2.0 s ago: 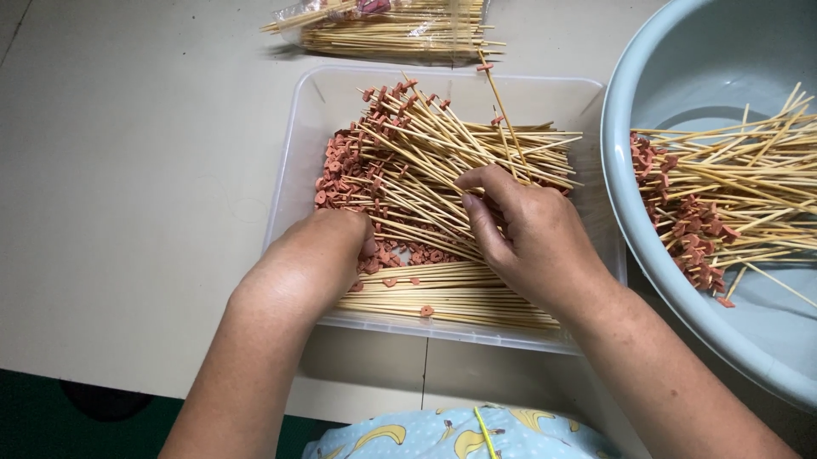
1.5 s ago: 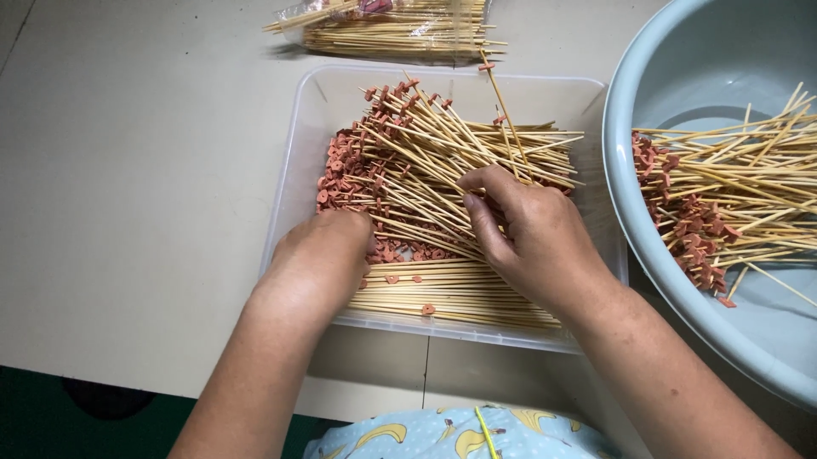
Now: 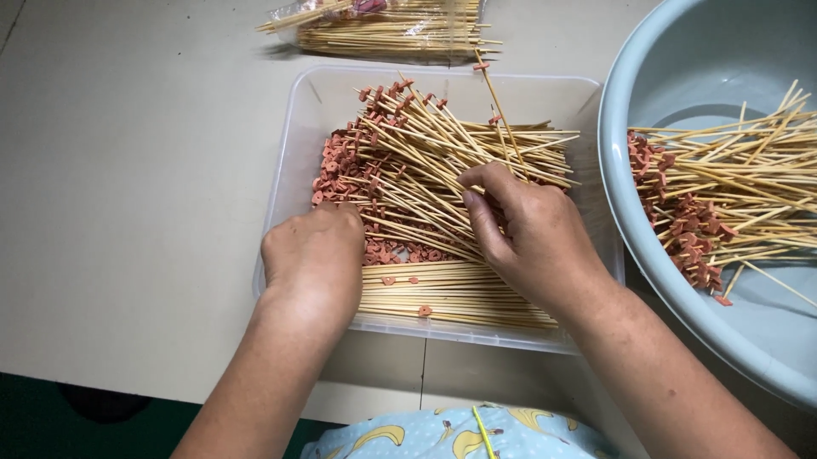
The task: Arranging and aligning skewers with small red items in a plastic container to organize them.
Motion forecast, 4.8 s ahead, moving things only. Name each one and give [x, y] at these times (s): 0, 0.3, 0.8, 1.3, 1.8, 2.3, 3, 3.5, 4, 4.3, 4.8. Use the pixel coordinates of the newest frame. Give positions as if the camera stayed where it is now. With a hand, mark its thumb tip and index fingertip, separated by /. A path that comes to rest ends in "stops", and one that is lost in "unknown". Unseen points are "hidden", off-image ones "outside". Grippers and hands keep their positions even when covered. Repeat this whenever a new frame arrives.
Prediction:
bamboo skewer: [457, 186] [456, 187] [457, 187] [455, 186] [456, 185] [449, 168] [448, 173] [451, 170] [459, 162] [460, 157] hidden
left hand: [331, 240]/[340, 236] [331, 237]/[347, 244] [325, 246]/[341, 254] [365, 273]/[362, 283] [365, 197]/[371, 193] [363, 109]/[364, 90] [365, 124]/[368, 108] [379, 127]/[384, 111] [352, 103]/[338, 84] [361, 105]/[355, 112] [374, 111]/[362, 111]
right hand: [474, 199]/[459, 192] [471, 200]/[457, 193] [474, 201]/[457, 191] [472, 201]/[458, 194] [476, 200]/[452, 188] [479, 208]/[446, 162] [476, 210]/[444, 170] [481, 205]/[447, 167] [531, 196]/[493, 181] [532, 193]/[491, 165] [448, 233]/[437, 234]

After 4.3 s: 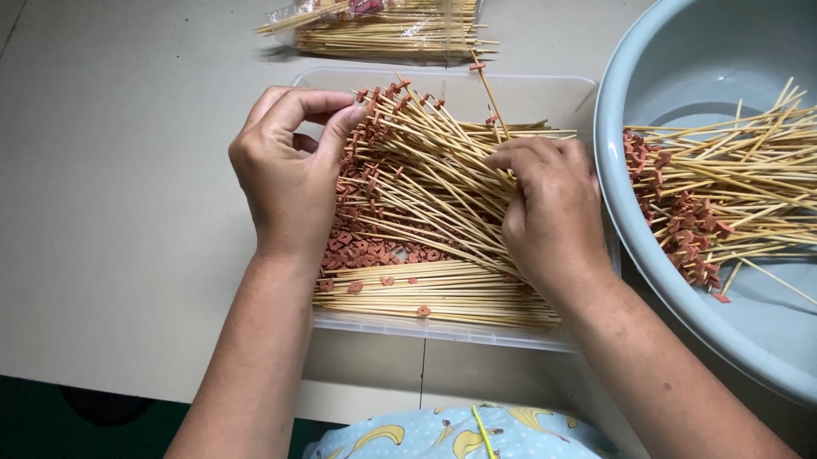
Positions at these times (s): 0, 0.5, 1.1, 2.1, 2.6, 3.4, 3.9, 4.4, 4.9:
bamboo skewer: hidden hidden [435, 304] [436, 173] [436, 172] [442, 172] [451, 167] [459, 158] [464, 154]
left hand: [358, 105]/[352, 111] [371, 110]/[359, 110] [362, 104]/[363, 94] [326, 92]/[333, 84] [329, 94]/[333, 87] [347, 104]/[344, 94] [358, 106]/[355, 93] [361, 109]/[361, 103] [373, 120]/[369, 110]
right hand: [530, 191]/[488, 163] [446, 232]/[435, 233] [465, 300]/[468, 315] [471, 206]/[439, 169] [472, 205]/[440, 169] [473, 206]/[441, 166] [473, 191]/[455, 161] [517, 181]/[490, 173] [504, 181]/[491, 157]

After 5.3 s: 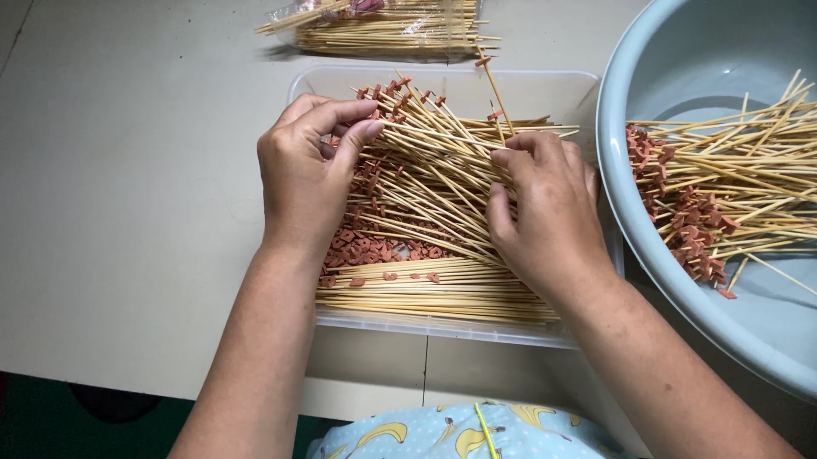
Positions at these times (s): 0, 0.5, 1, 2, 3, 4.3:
bamboo skewer: hidden hidden hidden [439, 289] [437, 276] [437, 271]
left hand: [377, 121]/[377, 110] [375, 124]/[378, 105] [372, 122]/[372, 112] [372, 116]/[360, 100] [332, 228]/[352, 214] [326, 241]/[343, 247]
right hand: [498, 187]/[495, 161] [496, 188]/[490, 162] [442, 285]/[436, 286] [467, 294]/[475, 308] [456, 294]/[455, 295] [455, 288]/[454, 285]

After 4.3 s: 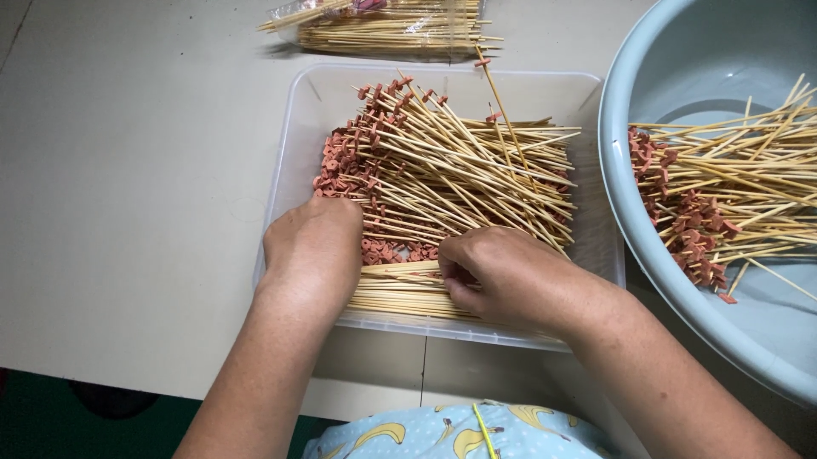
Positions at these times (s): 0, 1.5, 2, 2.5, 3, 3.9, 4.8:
bamboo skewer: [437, 272] [435, 269] [435, 266] [437, 182] [428, 176] stops
left hand: [325, 240]/[342, 247] [346, 239]/[358, 250] [346, 232]/[367, 236] [315, 130]/[331, 115] [334, 127]/[327, 107] [320, 249]/[344, 243] [317, 251]/[342, 248]
right hand: [454, 289]/[453, 286] [452, 282]/[451, 283] [449, 274]/[448, 276] [468, 213]/[449, 189] [474, 215]/[432, 173] stops

